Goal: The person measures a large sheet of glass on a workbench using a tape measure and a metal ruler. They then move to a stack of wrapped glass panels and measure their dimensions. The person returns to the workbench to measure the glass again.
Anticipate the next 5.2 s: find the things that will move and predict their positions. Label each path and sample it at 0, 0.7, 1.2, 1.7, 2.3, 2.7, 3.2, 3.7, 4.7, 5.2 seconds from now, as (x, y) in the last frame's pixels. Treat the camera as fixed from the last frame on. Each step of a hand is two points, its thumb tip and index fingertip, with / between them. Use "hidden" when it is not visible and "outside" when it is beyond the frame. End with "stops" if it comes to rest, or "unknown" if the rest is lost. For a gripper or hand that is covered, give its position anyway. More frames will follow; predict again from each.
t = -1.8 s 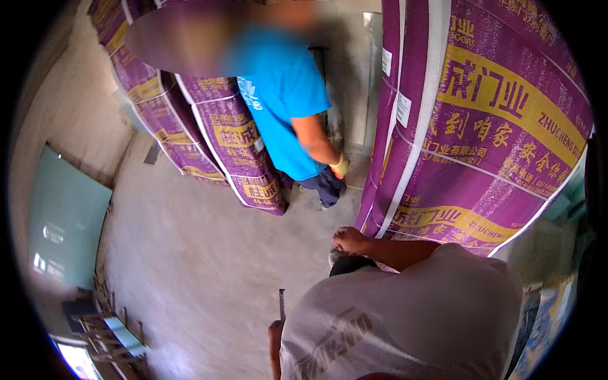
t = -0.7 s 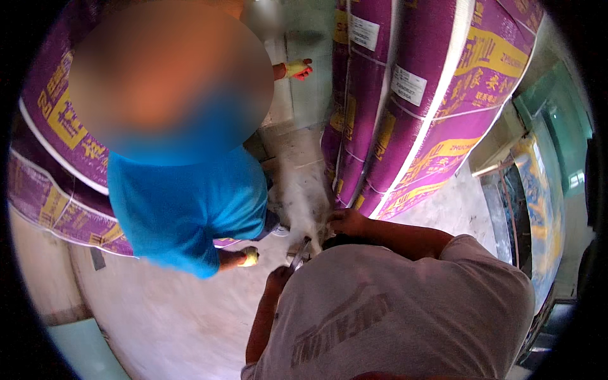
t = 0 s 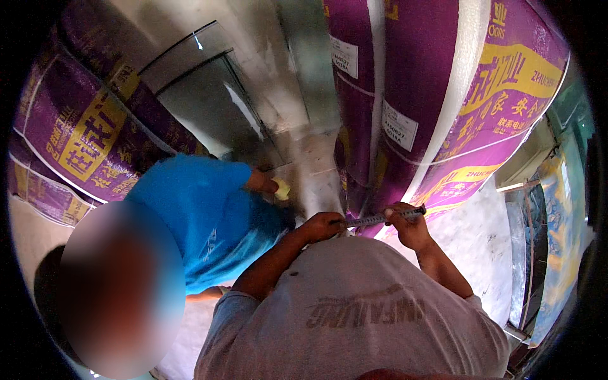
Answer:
orange and black tape measure: (336, 225) (311, 172) (280, 144) (233, 152) (248, 111) (243, 112) (254, 103) (244, 117) (265, 117) (246, 124)
left hand: (344, 227)/(342, 227) (321, 173)/(320, 180) (284, 142)/(284, 150) (239, 163)/(238, 166) (252, 111)/(251, 113) (247, 109)/(245, 111) (257, 102)/(255, 106) (248, 111)/(246, 114) (266, 110)/(265, 114) (249, 123)/(248, 126)
right hand: (387, 213)/(383, 215) (322, 163)/(325, 159) (285, 140)/(290, 143) (299, 96)/(300, 101) (285, 94)/(285, 98) (302, 85)/(301, 88) (294, 85)/(291, 88) (324, 89)/(321, 91) (335, 86)/(333, 89) (319, 94)/(316, 97)

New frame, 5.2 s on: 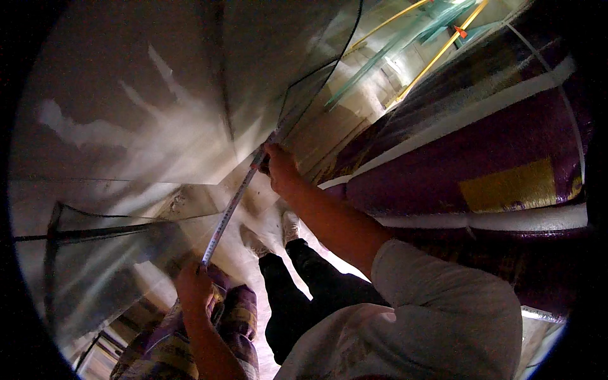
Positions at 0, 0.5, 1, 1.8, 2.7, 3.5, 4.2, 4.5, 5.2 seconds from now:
orange and black tape measure: (200, 273) (216, 222) (234, 195) (212, 229) (215, 273) (212, 258) (214, 258) (221, 271) (238, 304)
left hand: (203, 266)/(201, 267) (218, 220)/(217, 222) (234, 192)/(230, 194) (215, 233)/(210, 234) (219, 265)/(216, 268) (214, 256)/(213, 255) (217, 255)/(218, 258) (220, 270)/(222, 273) (243, 301)/(242, 301)
right hand: (269, 144)/(265, 150) (280, 139)/(277, 139) (284, 127)/(281, 130) (260, 150)/(257, 153) (260, 164)/(253, 170) (262, 146)/(253, 147) (246, 141)/(236, 148) (229, 195)/(223, 200) (245, 260)/(249, 269)

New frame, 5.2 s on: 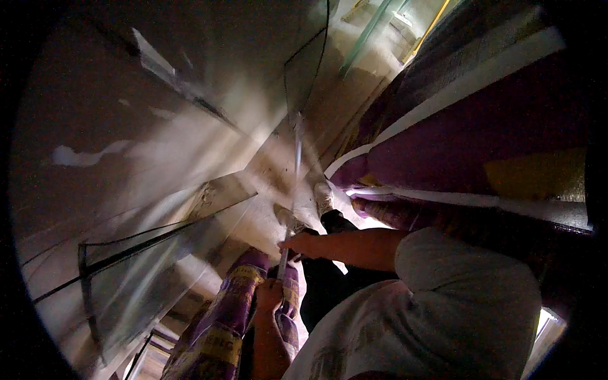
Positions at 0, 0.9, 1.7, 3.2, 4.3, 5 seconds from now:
orange and black tape measure: (275, 287) (348, 260) (362, 110) (320, 68) hidden (403, 274)
left hand: (281, 284)/(280, 283) (331, 243)/(334, 247) (303, 246)/(306, 254) (291, 261)/(295, 265) (293, 109)/(275, 100) (297, 88)/(284, 81)
right hand: (278, 242)/(283, 252) (333, 261)/(342, 258) (366, 111)/(367, 103) (329, 80)/(330, 76) (368, 263)/(372, 241) (388, 267)/(395, 254)

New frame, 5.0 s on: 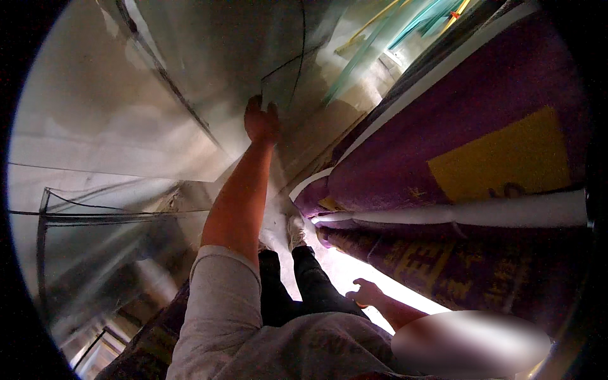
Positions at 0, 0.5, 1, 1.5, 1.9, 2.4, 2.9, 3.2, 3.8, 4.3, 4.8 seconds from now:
orange and black tape measure: (362, 303) (356, 299) (356, 298) (357, 293) (358, 291) (358, 290) (354, 289) (347, 291) (302, 278) (305, 266) (311, 199)
small clear glass pane: (284, 97) (286, 101) (282, 108) (257, 124) (237, 142) (236, 140) (233, 134) (236, 133) (243, 135) stops
left hand: (269, 104)/(259, 96) (270, 102)/(265, 98) (265, 108)/(261, 109) (229, 138)/(228, 138) (203, 166)/(201, 165) (191, 179)/(188, 179) (187, 174)/(187, 172) (198, 184)/(192, 180) (288, 258)/(304, 259) (293, 279)/(289, 275) (273, 294)/(272, 291)
right hand: (346, 294)/(355, 283) (341, 291)/(349, 282) (345, 288)/(348, 278) (342, 286)/(350, 276) (342, 284)/(349, 275) (342, 284)/(349, 275) (338, 283)/(346, 273) (329, 284)/(334, 276) (287, 280)/(286, 270) (300, 260)/(299, 256) (301, 192)/(302, 190)

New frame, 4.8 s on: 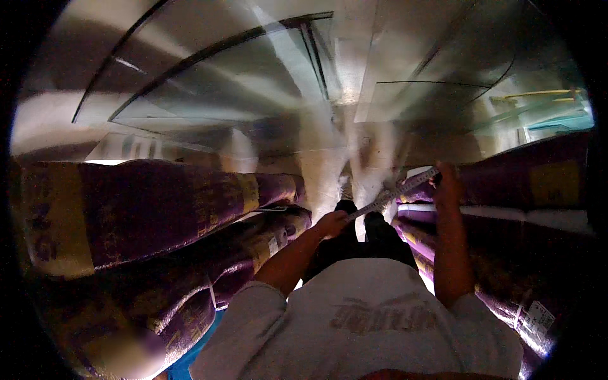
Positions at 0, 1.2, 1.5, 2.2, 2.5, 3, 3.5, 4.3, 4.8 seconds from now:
orange and black tape measure: (437, 178) (365, 198) (346, 208) (335, 212) (336, 212) (352, 212) (349, 211) (346, 209) (346, 205)
left hand: (346, 226)/(346, 224) (363, 196)/(363, 191) (334, 204)/(336, 198) (326, 209)/(327, 203) (327, 210)/(328, 203) (341, 213)/(344, 208) (342, 210)/(343, 206) (335, 207)/(341, 203) (343, 199)/(347, 197)
right hand: (441, 165)/(441, 166) (364, 200)/(366, 177) (365, 128)/(369, 114) (316, 17)/(323, 5) (319, 13)/(321, 10) (365, 21)/(362, 18) (371, 28)/(371, 26) (380, 50)/(378, 42) (354, 197)/(357, 194)

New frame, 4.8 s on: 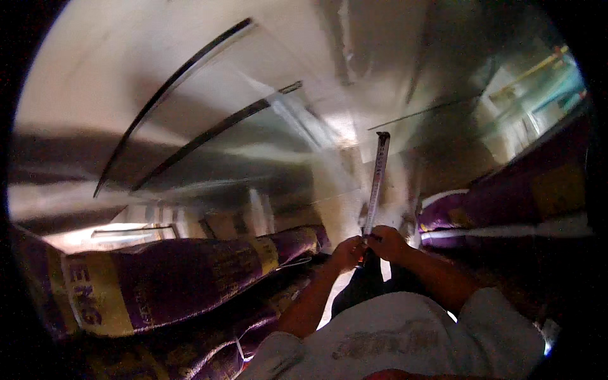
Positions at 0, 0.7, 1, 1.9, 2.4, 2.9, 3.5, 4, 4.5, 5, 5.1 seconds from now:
orange and black tape measure: (362, 251) (295, 235) (315, 207) (320, 194) (312, 181) (315, 175) (312, 175) (310, 173) (308, 173) (323, 188) (323, 189)
left hand: (358, 245)/(362, 242) (301, 232)/(299, 226) (314, 206)/(311, 197) (327, 186)/(322, 190) (308, 181)/(302, 175) (320, 170)/(312, 168) (316, 170)/(307, 171) (312, 166)/(306, 167) (311, 167)/(308, 160) (322, 181)/(313, 179) (322, 184)/(313, 180)
right hand: (365, 242)/(369, 238) (404, 153)/(401, 158) (392, 159)/(388, 161) (426, 120)/(421, 122) (418, 120)/(417, 124) (420, 121)/(416, 126) (416, 118)/(413, 122) (414, 115)/(411, 120) (414, 117)/(411, 120) (417, 130)/(416, 131) (411, 134)/(410, 136)

